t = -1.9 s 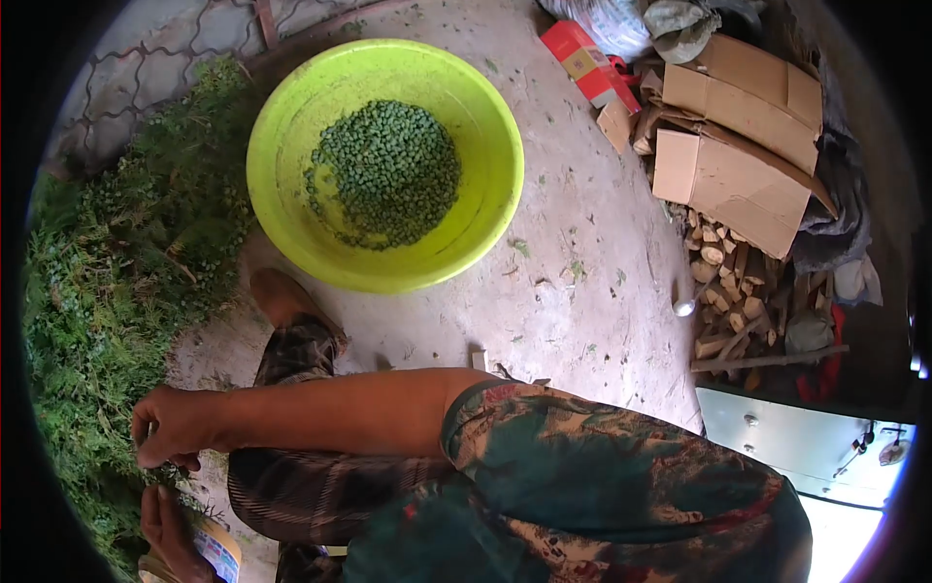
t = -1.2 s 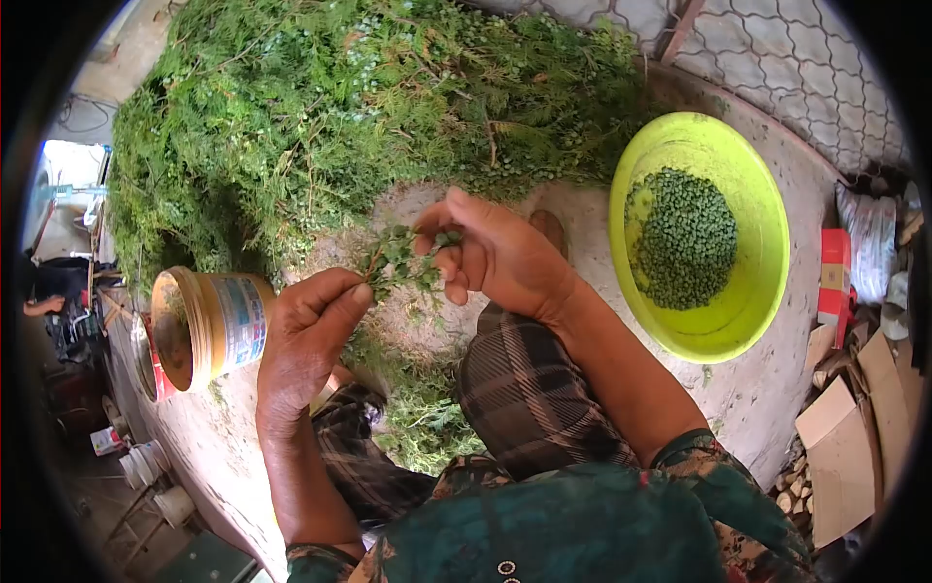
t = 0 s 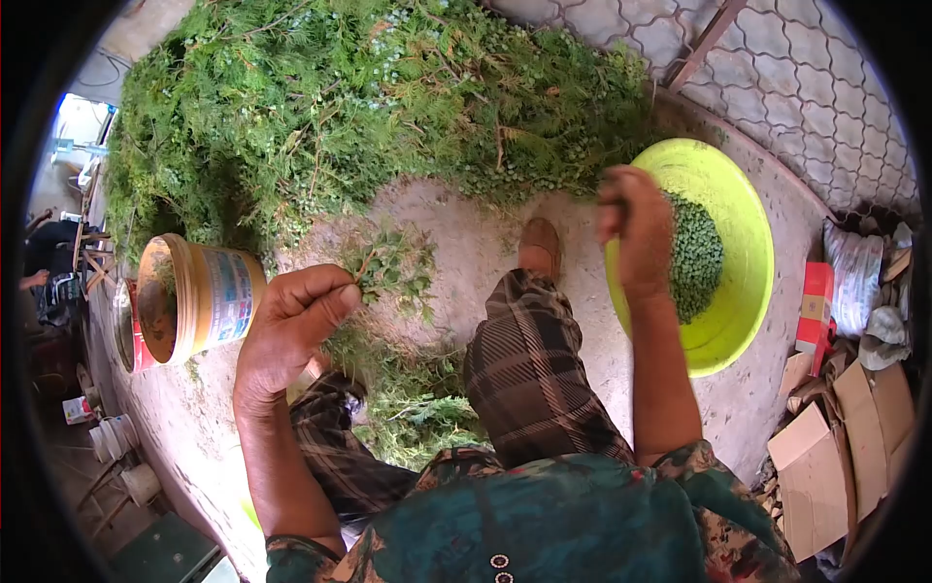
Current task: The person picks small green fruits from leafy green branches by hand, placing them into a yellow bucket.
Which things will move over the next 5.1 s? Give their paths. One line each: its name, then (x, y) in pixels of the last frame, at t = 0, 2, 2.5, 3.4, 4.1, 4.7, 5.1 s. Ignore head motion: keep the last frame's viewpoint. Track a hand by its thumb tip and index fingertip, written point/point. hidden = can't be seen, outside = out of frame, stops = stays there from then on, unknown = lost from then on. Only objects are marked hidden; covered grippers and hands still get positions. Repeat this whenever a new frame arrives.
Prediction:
small leafy green sprig: (390, 268) (298, 356) (241, 390) hidden (444, 518) (512, 489) (436, 477)
left hand: (357, 294)/(352, 311) (302, 387)/(316, 416) (247, 432)/(264, 430) outside/(354, 582) (423, 544)/(421, 545) (485, 527)/(492, 521) (420, 474)/(427, 460)

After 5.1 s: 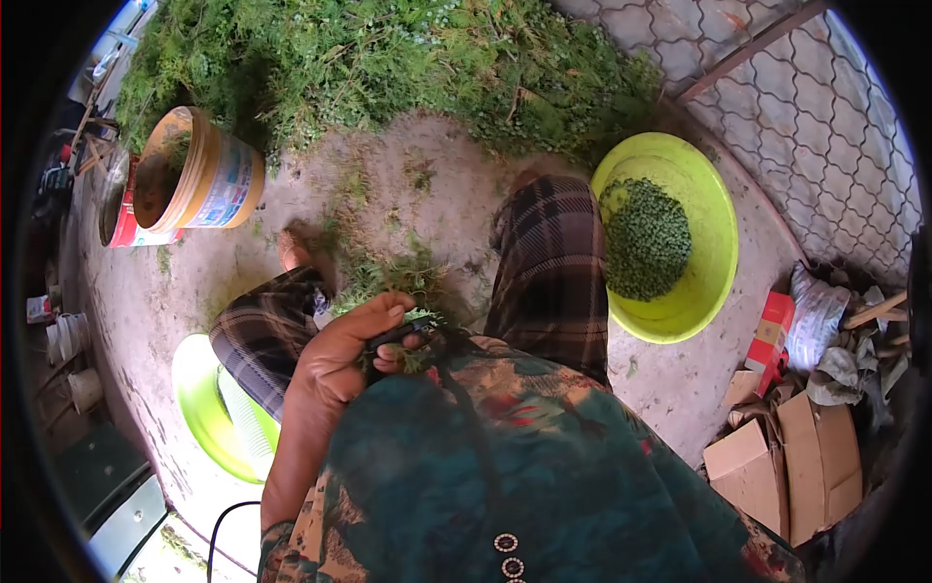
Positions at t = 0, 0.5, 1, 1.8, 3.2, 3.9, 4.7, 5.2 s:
small leafy green sprig: (414, 318) (396, 276) (404, 276) (364, 318) (383, 304) (366, 285) (347, 216) (393, 177)
left hand: (401, 308)/(409, 301) (401, 305)/(411, 299) (414, 312)/(428, 301) (366, 346)/(376, 348) (394, 352)/(401, 349) (376, 317)/(382, 324) (345, 239)/(367, 250) (386, 210)/(390, 210)
right hand: (616, 413)/(609, 423) (625, 403)/(620, 414) (461, 348)/(454, 341) (451, 327)/(456, 338) (454, 337)/(430, 298) (443, 320)/(431, 297) (452, 308)/(446, 287) (410, 180)/(413, 162)

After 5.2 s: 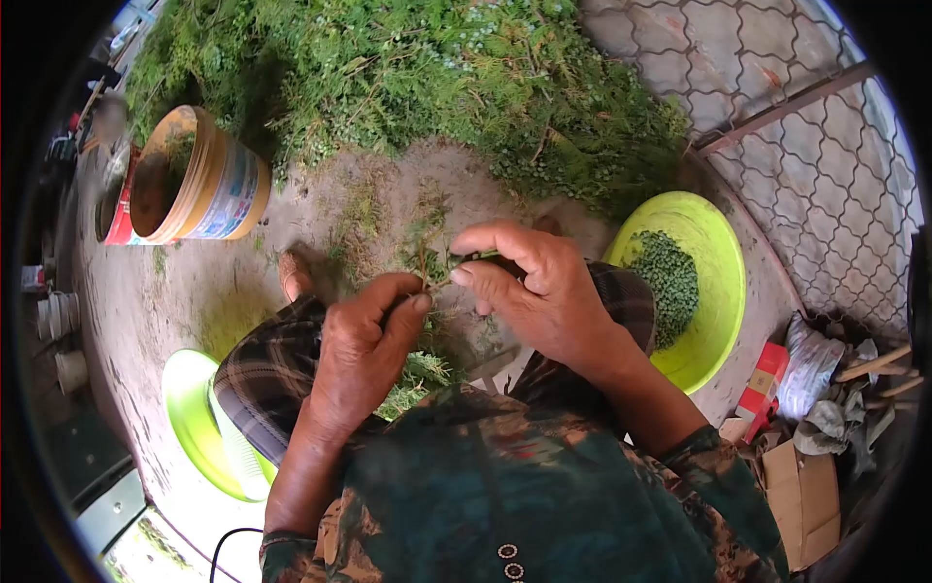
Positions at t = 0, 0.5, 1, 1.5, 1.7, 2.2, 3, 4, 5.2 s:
small leafy green sprig: (434, 268) (426, 223) (489, 208) (466, 210) (487, 210) (477, 215) (475, 213) hidden hidden
handful of small green fruits: hidden hidden hidden hidden hidden hidden hidden (637, 234) (512, 228)
left hand: (423, 302)/(425, 299) (394, 237)/(404, 245) (448, 230)/(453, 244) (432, 219)/(439, 236) (450, 214)/(457, 233) (456, 217)/(463, 236) (443, 194)/(450, 214) (441, 255)/(437, 253) (481, 218)/(484, 195)
right hand: (458, 284)/(462, 258) (643, 146)/(625, 140) (496, 224)/(483, 224) (662, 240)/(668, 231) (561, 225)/(568, 208) (492, 222)/(491, 199) (514, 179)/(489, 216) (672, 202)/(622, 204) (528, 199)/(494, 189)

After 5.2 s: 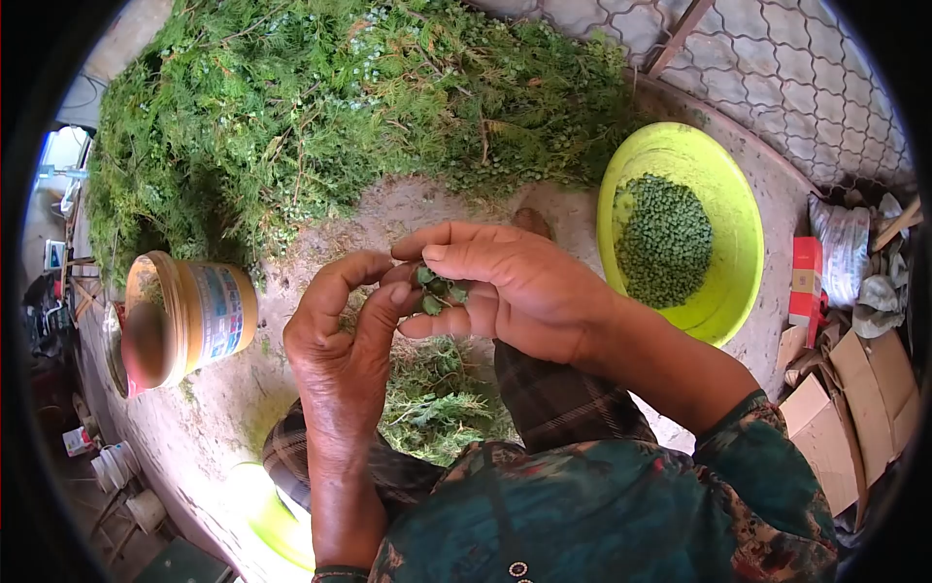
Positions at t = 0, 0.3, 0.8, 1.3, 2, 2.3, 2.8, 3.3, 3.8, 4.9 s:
handful of small green fruits: (438, 289) (432, 295) (436, 273) (417, 286) (397, 289) (401, 299) (430, 265) (423, 277) (428, 280) (429, 267)
left hand: (402, 291)/(392, 266) (391, 293)/(395, 274) (364, 298)/(357, 270) (390, 284)/(387, 280) (369, 270)/(367, 269) (374, 271)/(371, 269) (344, 277)/(323, 261) (394, 279)/(387, 264) (383, 283)/(377, 270) (383, 279)/(383, 267)
right hand: (436, 252)/(400, 254) (432, 250)/(393, 256) (438, 233)/(400, 246) (430, 239)/(383, 257) (403, 272)/(390, 293) (403, 268)/(394, 299) (446, 212)/(391, 237) (429, 231)/(397, 246) (412, 252)/(400, 272) (430, 237)/(398, 236)

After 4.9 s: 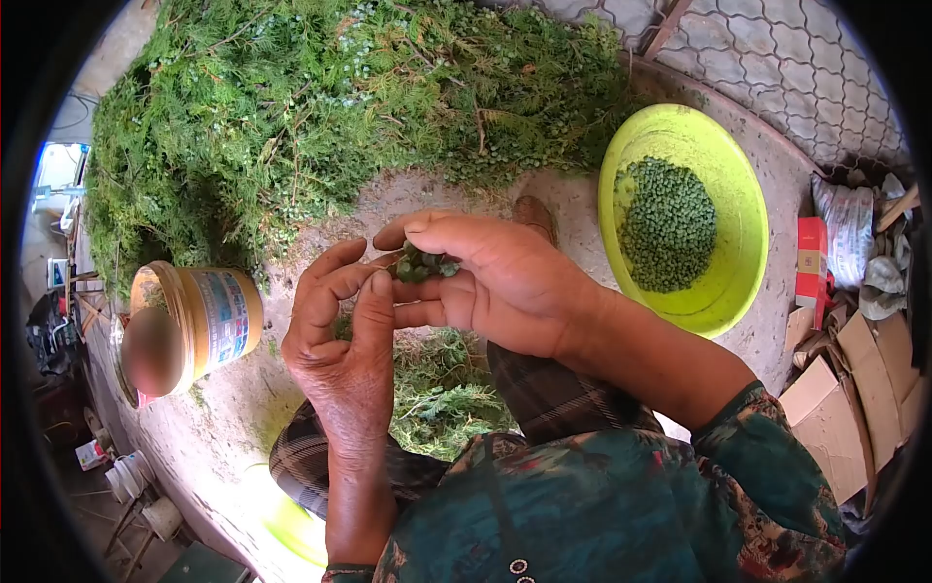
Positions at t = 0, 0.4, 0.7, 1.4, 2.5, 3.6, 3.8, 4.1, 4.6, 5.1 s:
handful of small green fruits: (424, 264) (425, 269) (630, 201) hidden hidden hidden hidden hidden hidden hidden
left hand: (378, 279)/(377, 266) (315, 276)/(310, 265) (385, 328)/(376, 302) (551, 521)/(548, 483) (586, 510)/(586, 485) (609, 494)/(609, 477) (610, 493)/(609, 476) (629, 503)/(629, 477) (567, 548)/(584, 488) (543, 522)/(544, 488)
right hand: (422, 233)/(390, 234) (416, 246)/(396, 253) (630, 188)/(616, 175) (665, 514)/(649, 487) (696, 494)/(676, 480) (723, 484)/(699, 472) (709, 487)/(684, 480) (735, 445)/(712, 445) (724, 334)/(692, 365) (741, 316)/(709, 360)

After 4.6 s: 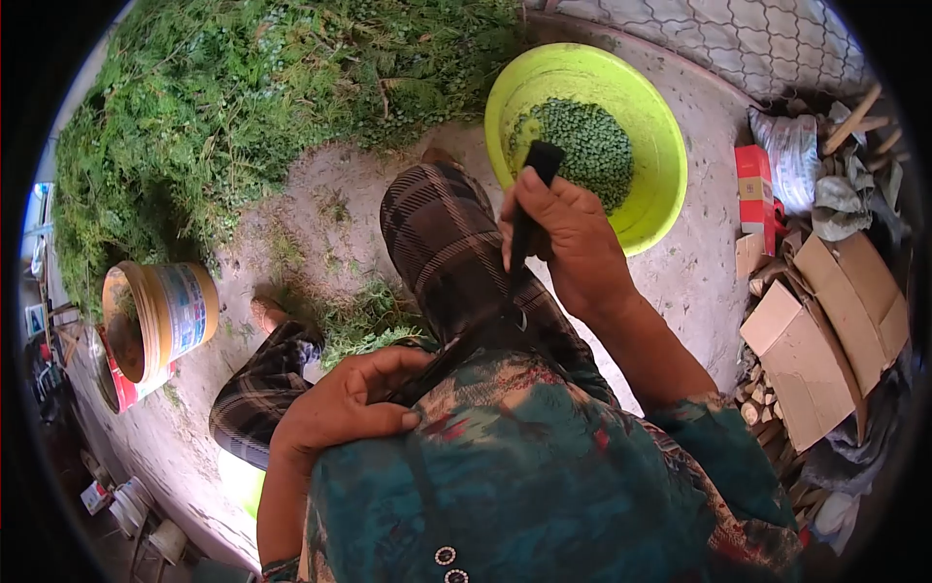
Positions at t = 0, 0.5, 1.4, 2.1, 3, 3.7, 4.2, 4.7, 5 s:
left hand: (419, 419)/(440, 362) (396, 393)/(406, 367) (388, 350)/(415, 345) (452, 354)/(461, 315) (456, 371)/(467, 356) (358, 418)/(362, 406) unknown
right hand: (526, 175)/(507, 214) (519, 144)/(492, 189) (553, 118)/(543, 177) (541, 98)/(529, 155) (646, 127)/(626, 168) (552, 380)/(556, 360) (559, 399)/(532, 352) (557, 379)/(525, 343) (566, 368)/(536, 337)

